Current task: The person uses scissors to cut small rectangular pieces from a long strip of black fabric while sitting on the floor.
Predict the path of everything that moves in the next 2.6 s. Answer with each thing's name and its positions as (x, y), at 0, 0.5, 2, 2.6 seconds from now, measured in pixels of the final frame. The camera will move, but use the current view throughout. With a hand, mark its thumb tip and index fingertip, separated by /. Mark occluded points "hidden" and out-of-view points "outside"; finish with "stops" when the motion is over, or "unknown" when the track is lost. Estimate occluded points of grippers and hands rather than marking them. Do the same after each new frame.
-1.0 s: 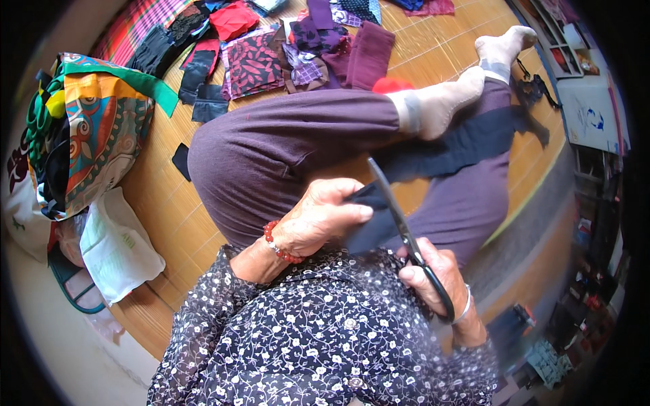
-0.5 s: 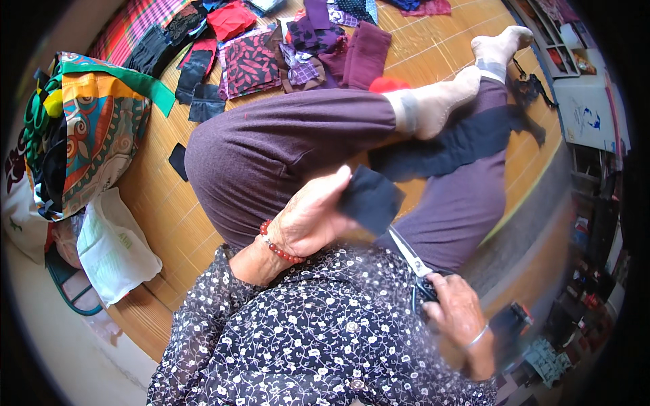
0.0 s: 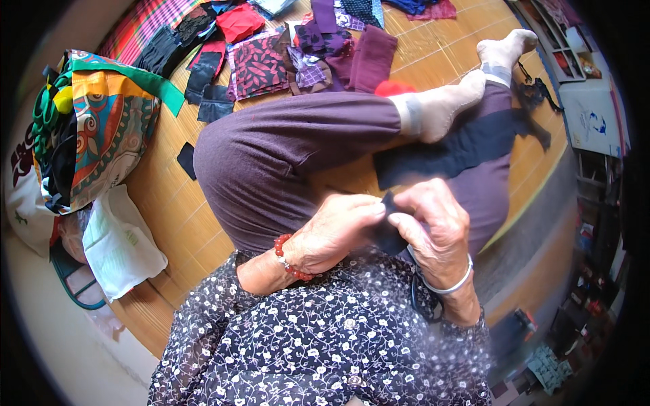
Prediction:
small black fabric piece: (387, 225) (383, 225) (198, 156) hidden
small black fabric piece: (389, 225) (387, 225) (393, 218) (427, 214)
left hand: (379, 208)/(385, 216) (375, 205)/(383, 210) (197, 157)/(185, 151) (374, 187)/(384, 157)
right hand: (399, 218)/(405, 201) (399, 216)/(405, 208) (414, 211)/(415, 210) (442, 215)/(446, 214)

